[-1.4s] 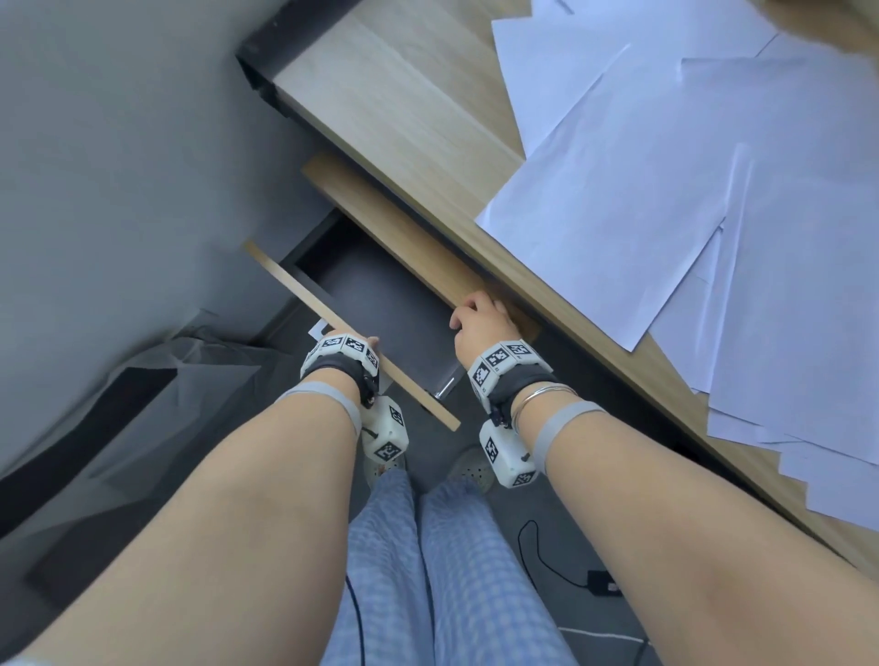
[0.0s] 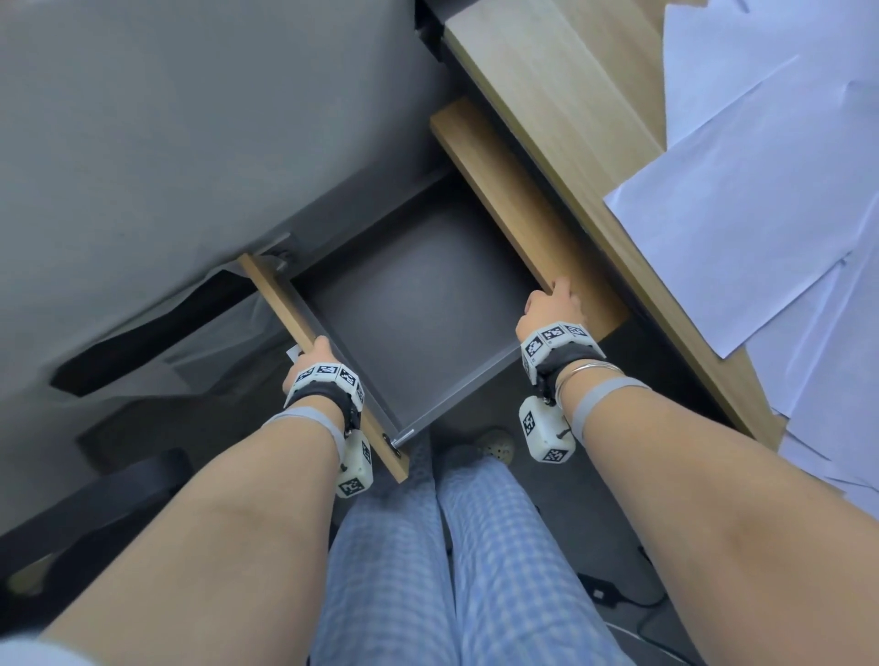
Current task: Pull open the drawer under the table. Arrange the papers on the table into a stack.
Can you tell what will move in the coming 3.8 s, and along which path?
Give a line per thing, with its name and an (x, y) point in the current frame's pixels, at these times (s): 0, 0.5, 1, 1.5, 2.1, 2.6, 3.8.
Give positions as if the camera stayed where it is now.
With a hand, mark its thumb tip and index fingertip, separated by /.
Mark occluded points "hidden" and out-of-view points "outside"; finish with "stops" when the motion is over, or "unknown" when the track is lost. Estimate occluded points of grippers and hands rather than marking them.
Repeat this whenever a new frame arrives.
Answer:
gray drawer with wooden front: (405, 309) (457, 349) (457, 349) (457, 349) hidden hidden hidden
stack of white paper: (845, 384) (845, 384) (845, 384) (849, 346) (814, 348) (829, 334) (845, 271)
left hand: (338, 387)/(331, 360) (406, 353)/(404, 330) (645, 211)/(638, 196) (752, 152)/(746, 128) (830, 199)/(815, 176) (869, 146)/(860, 118) outside/(876, 149)
right hand: (539, 324)/(535, 305) (568, 308)/(559, 313) (806, 250)/(779, 250) outside outside outside outside

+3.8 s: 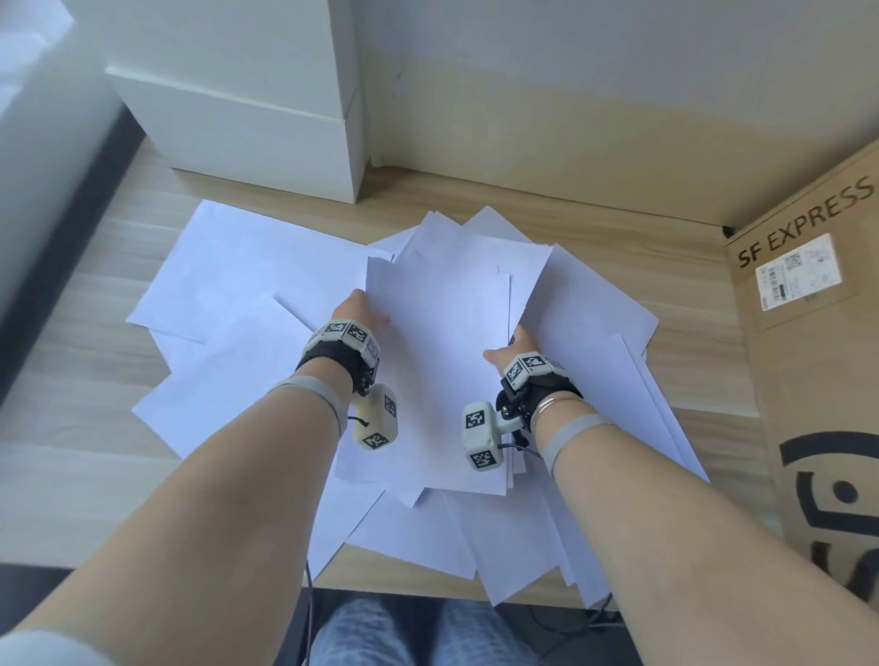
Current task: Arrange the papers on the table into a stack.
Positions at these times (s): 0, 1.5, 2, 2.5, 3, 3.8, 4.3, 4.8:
stack of white paper: (439, 364) (455, 238) (457, 228) (453, 235) (462, 217) (482, 226) (449, 253) (439, 251)
left hand: (383, 319)/(365, 310) (402, 238)/(386, 215) (395, 219)/(367, 192) (405, 230)/(388, 201) (406, 213)/(393, 186) (433, 224)/(419, 195) (408, 263)/(394, 227) (404, 284)/(390, 256)
right hand: (489, 351)/(501, 339) (516, 246)/(529, 240) (509, 247)/(526, 225) (512, 245)/(530, 228) (596, 108)/(601, 118) (550, 235)/(558, 220) (507, 243)/(533, 215) (480, 274)/(498, 249)

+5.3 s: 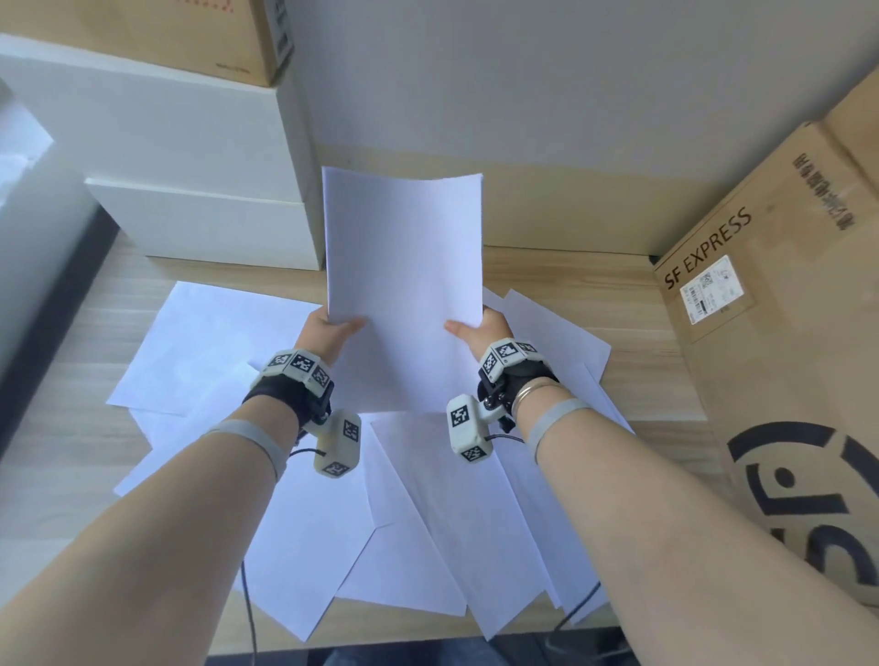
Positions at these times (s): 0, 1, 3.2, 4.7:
stack of white paper: (404, 291) (414, 381) (401, 399) (411, 409)
few white paper sheets: (556, 522) (563, 471) (550, 446) hidden
left hand: (364, 320)/(364, 311) (372, 400)/(369, 395) (357, 419)/(358, 412) (363, 406)/(347, 407)
right hand: (449, 321)/(453, 313) (590, 434)/(611, 439) (590, 423)/(603, 416) (484, 392)/(478, 385)

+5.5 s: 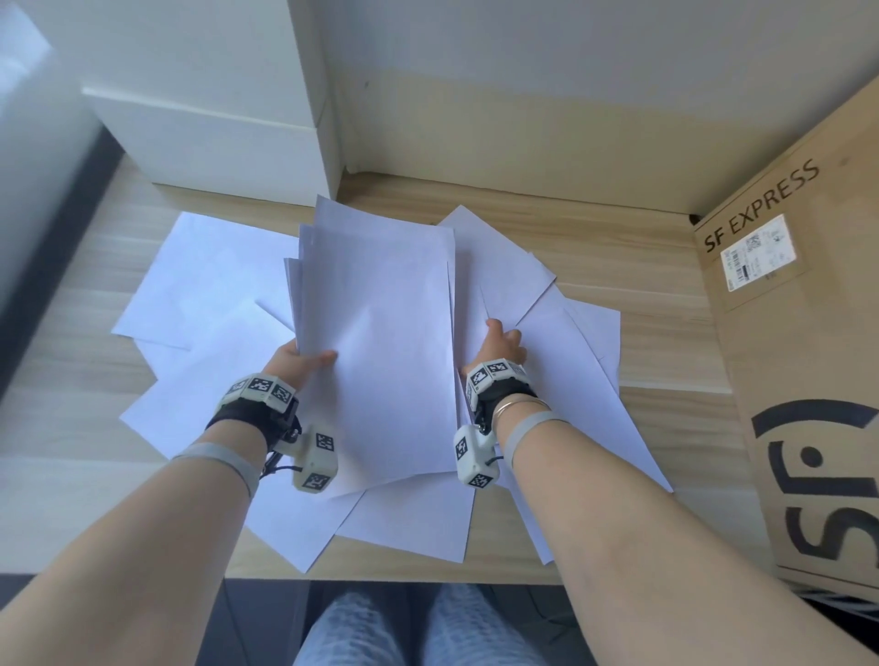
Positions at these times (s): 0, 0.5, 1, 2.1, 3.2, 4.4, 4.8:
stack of white paper: (378, 350) (344, 355) (393, 359) (402, 370) (428, 367) (452, 224) (443, 236)
few white paper sheets: (563, 378) (465, 341) (529, 393) (570, 377) hidden hidden hidden
left hand: (335, 354)/(329, 350) (298, 366)/(291, 361) (348, 367)/(344, 362) (360, 367)/(351, 361) (394, 356)/(381, 357) (413, 226)/(389, 195) (400, 226)/(388, 200)
right hand: (472, 366)/(487, 327) (508, 347)/(506, 348) (582, 390)/(596, 386) (659, 390)/(650, 387) (486, 356)/(508, 350) (557, 140)/(560, 131) (570, 123)/(570, 117)

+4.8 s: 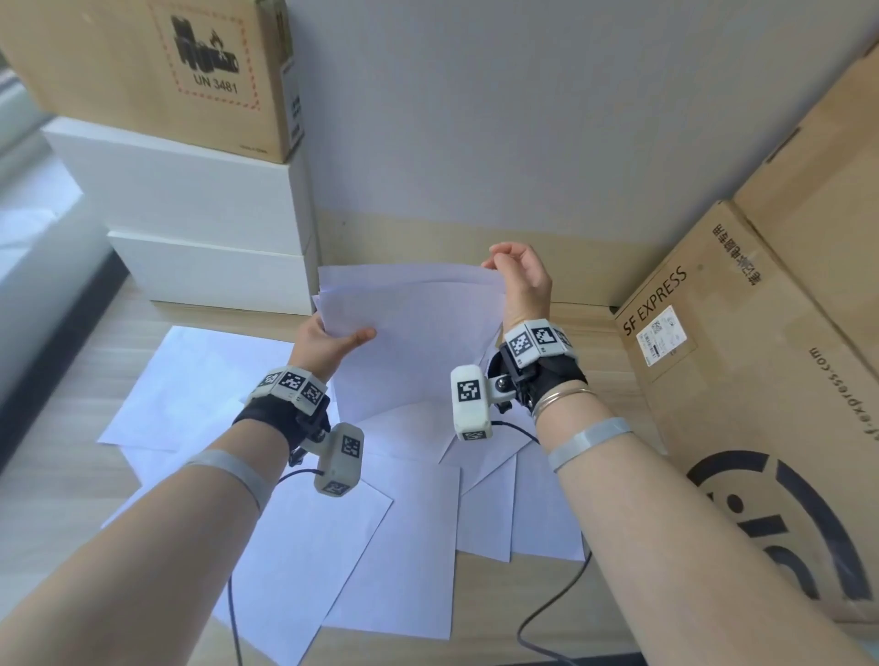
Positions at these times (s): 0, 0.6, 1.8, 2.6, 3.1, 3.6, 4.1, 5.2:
stack of white paper: (409, 336) (408, 344) (401, 350) (426, 351) (448, 351) (480, 348) (506, 353) (528, 367)
few white paper sheets: (299, 536) (299, 536) (299, 536) (291, 520) (311, 521) (344, 525) (369, 500) (413, 419)
left hand: (375, 330)/(365, 311) (371, 350)/(356, 323) (370, 373)/(358, 355) (260, 454)/(304, 441) (292, 441)/(291, 442) (355, 470)/(349, 445) (351, 436)/(347, 432) (360, 407)/(349, 380)
right hand: (493, 259)/(491, 256) (449, 349)/(462, 329) (430, 367)/(446, 348) (460, 368)/(464, 369) (480, 374)/(485, 376) (510, 373)/(516, 373) (530, 380)/(536, 384) (551, 393)/(561, 405)

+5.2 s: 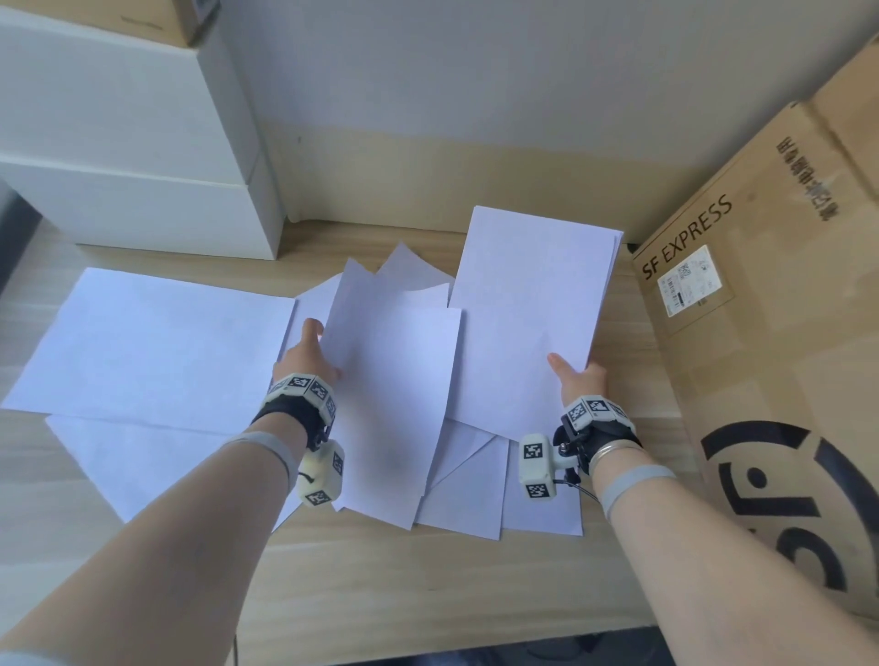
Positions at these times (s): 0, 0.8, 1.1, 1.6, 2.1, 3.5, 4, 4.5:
stack of white paper: (529, 323) (486, 332) (399, 338) (408, 350) (446, 343) (419, 334) (430, 339) (427, 344)
few white paper sheets: (389, 391) (346, 326) (382, 345) hidden hidden hidden hidden hidden
white paper sheet: (158, 350) (158, 350) (158, 350) (158, 350) (143, 350) (196, 384) (190, 392) (181, 407)
white paper sheet: (137, 460) (137, 460) (137, 460) (137, 460) (137, 460) (137, 460) (137, 460) (191, 556)
left hand: (332, 370)/(318, 339) (289, 335)/(276, 321) (333, 343)/(321, 328) (362, 371)/(329, 328) (290, 389)/(265, 345) (188, 426)/(106, 448) (168, 453)/(140, 448) (169, 492)/(139, 475)
right hand: (555, 355)/(566, 367) (514, 354)/(518, 351) (474, 353)/(477, 344) (466, 339)/(464, 341) (494, 361)/(498, 339) (465, 356)/(470, 332) (475, 364)/(478, 342) (471, 368)/(475, 347)

